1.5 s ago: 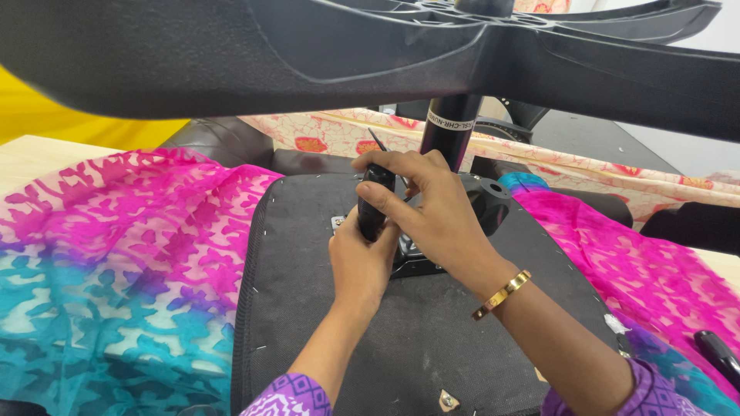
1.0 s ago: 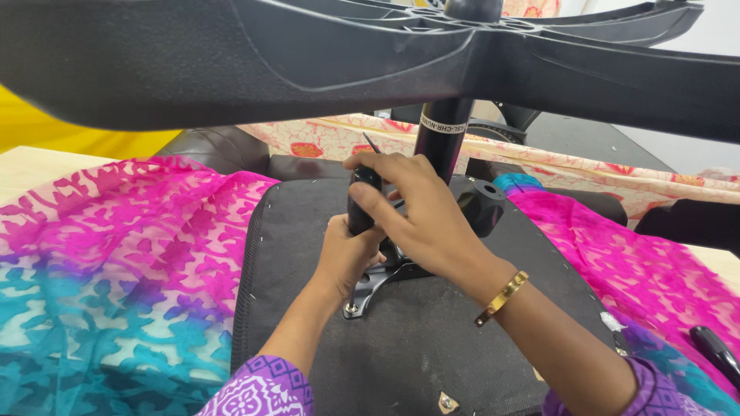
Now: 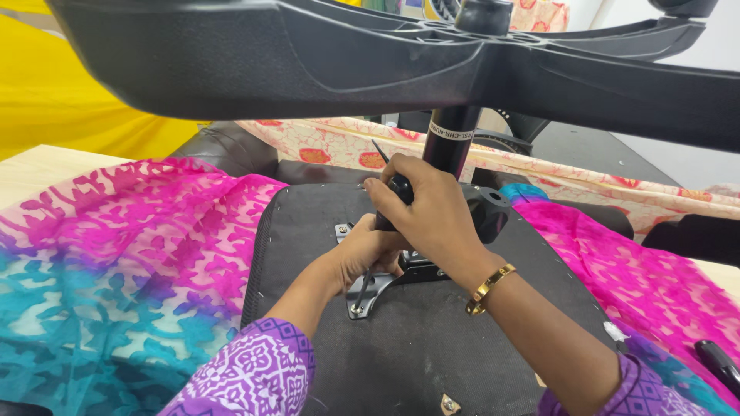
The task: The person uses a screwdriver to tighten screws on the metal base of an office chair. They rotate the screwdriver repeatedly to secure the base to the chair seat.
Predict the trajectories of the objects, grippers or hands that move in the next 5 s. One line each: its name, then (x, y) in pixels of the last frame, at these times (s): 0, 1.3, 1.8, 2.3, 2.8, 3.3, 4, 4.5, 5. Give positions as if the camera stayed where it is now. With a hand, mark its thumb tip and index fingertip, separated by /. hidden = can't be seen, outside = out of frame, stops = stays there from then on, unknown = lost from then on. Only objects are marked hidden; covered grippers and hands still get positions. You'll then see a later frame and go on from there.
black-handled screwdriver: (383, 229) (399, 247) (451, 254) (444, 329) (438, 337) (429, 307) (379, 255) (366, 253) (364, 248)
left hand: (416, 238)/(407, 246) (362, 325)/(345, 299) (350, 314)/(345, 305) (352, 313)/(338, 292) (343, 317)/(339, 292) (353, 316)/(338, 298) (352, 319)/(343, 307) (357, 317)/(348, 304) (386, 301)/(349, 255)
right hand: (368, 186)/(385, 190) (404, 209)/(432, 202) (470, 246)/(485, 232) (451, 354)/(457, 329) (451, 355)/(462, 338) (444, 294)/(451, 261) (369, 213)/(386, 179) (354, 218)/(372, 185) (354, 208)/(374, 178)

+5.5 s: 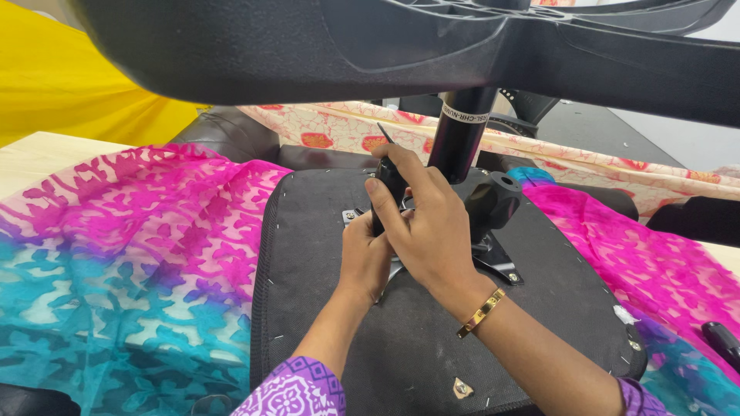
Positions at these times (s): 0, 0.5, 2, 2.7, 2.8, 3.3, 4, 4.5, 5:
left hand: (407, 217)/(408, 234) (411, 215)/(401, 203) (412, 202)/(413, 202) (419, 201)/(419, 199) (420, 199)/(423, 201) (417, 191)/(399, 193) (409, 193)/(413, 195) (403, 196)/(378, 205) (399, 203)/(399, 228)
right hand: (368, 185)/(377, 150) (363, 183)/(396, 161) (370, 186)/(380, 155) (366, 187)/(384, 156) (377, 179)/(378, 147) (372, 180)/(377, 160) (364, 176)/(360, 160) (376, 168)/(362, 151) (375, 172)/(369, 153)

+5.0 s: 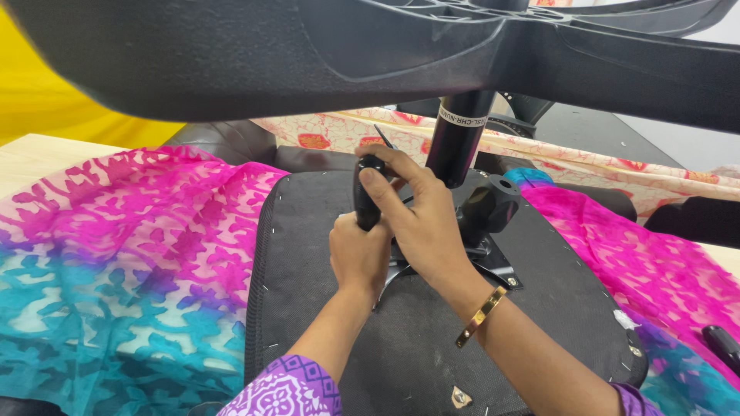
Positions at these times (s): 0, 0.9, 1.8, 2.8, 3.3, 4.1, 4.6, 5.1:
black-handled screwdriver: (368, 220) (376, 221) (387, 227) (369, 229) (384, 228) (383, 245) (582, 254) (567, 233)
left hand: (391, 211)/(392, 237) (405, 210)/(396, 240) (415, 216)/(397, 230) (400, 220)/(406, 230) (419, 220)/(402, 205) (416, 225)/(417, 215) (436, 304)/(416, 273) (476, 342)/(461, 317)
right hand: (365, 181)/(360, 161) (362, 182)/(392, 171) (383, 190)/(405, 164) (359, 204)/(384, 170) (378, 197)/(390, 166) (364, 219)/(388, 192) (612, 205)/(639, 200) (582, 187)/(612, 181)

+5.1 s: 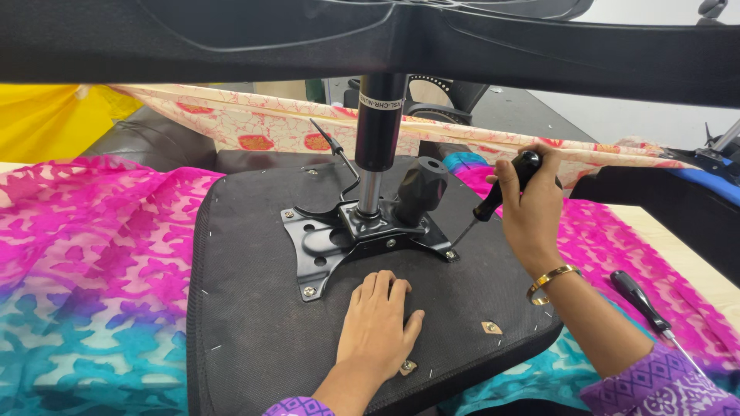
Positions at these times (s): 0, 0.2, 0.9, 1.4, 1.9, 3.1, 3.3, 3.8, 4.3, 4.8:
black-handled screwdriver: (491, 202) (487, 203) (484, 201) (451, 267) (428, 286) (420, 285) (417, 288) (403, 298) (397, 300) (413, 298)
left hand: (420, 314)/(405, 293) (407, 305)/(399, 287) (401, 303)/(393, 286) (376, 304)/(389, 285) (406, 365)/(405, 353) (412, 368)/(406, 361) (412, 370)/(408, 360) (412, 368)/(407, 363) stops
right hand: (498, 158)/(525, 151) (492, 161)/(522, 153) (485, 158)/(512, 151) (464, 203)/(474, 195) (428, 229)/(444, 212) (419, 223)/(428, 210) (416, 225)/(422, 213) (420, 250)/(395, 226) (392, 249)/(382, 228) (419, 236)/(409, 236)

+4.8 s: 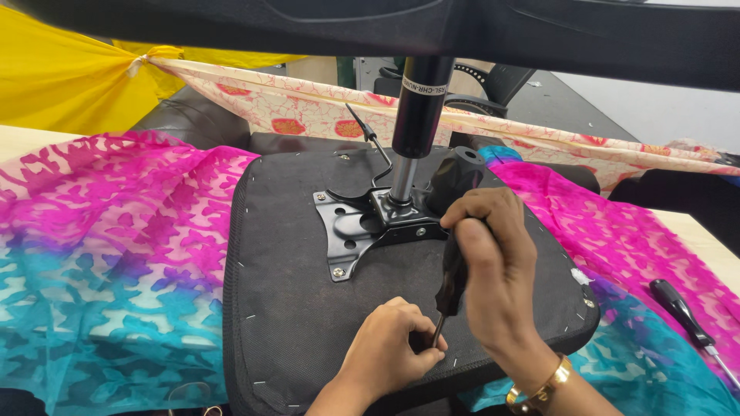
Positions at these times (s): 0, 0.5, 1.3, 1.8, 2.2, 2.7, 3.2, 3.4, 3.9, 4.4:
black-handled screwdriver: (452, 284) (424, 300) (451, 280) (457, 279) (455, 281) (446, 284) (452, 281) (461, 285) (460, 296) (453, 288)
right hand: (463, 224)/(452, 223) (410, 269)/(399, 253) (478, 230)/(452, 207) (454, 230)/(462, 207) (496, 230)/(460, 224) (433, 242)/(447, 213) (433, 231)/(453, 217) (491, 225)/(472, 233) (488, 213)/(485, 269) (460, 200)/(470, 239)

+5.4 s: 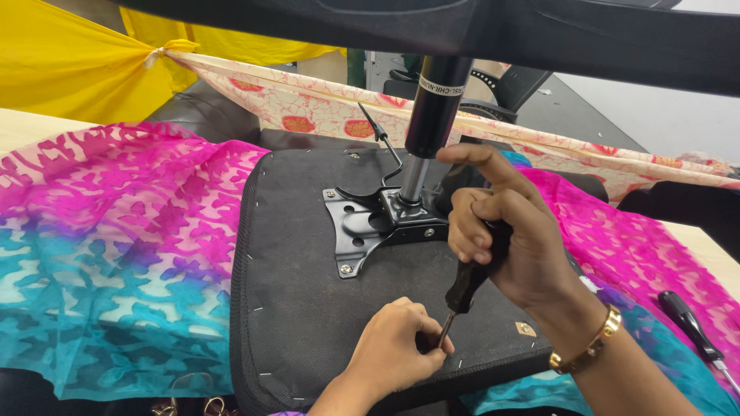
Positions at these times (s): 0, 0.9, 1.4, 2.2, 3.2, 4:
black-handled screwdriver: (466, 285) (465, 284) (457, 284) (481, 271) (479, 287) (495, 267)
left hand: (441, 354)/(443, 354) (443, 355)/(446, 355) (439, 358)/(445, 357) (502, 293)/(483, 278) (500, 288)/(482, 313) (520, 276)/(499, 283)
right hand: (481, 202)/(441, 162) (480, 200)/(463, 202) (459, 209)/(436, 214) (509, 190)/(488, 198) (508, 209)/(494, 231) (499, 194)/(498, 207)

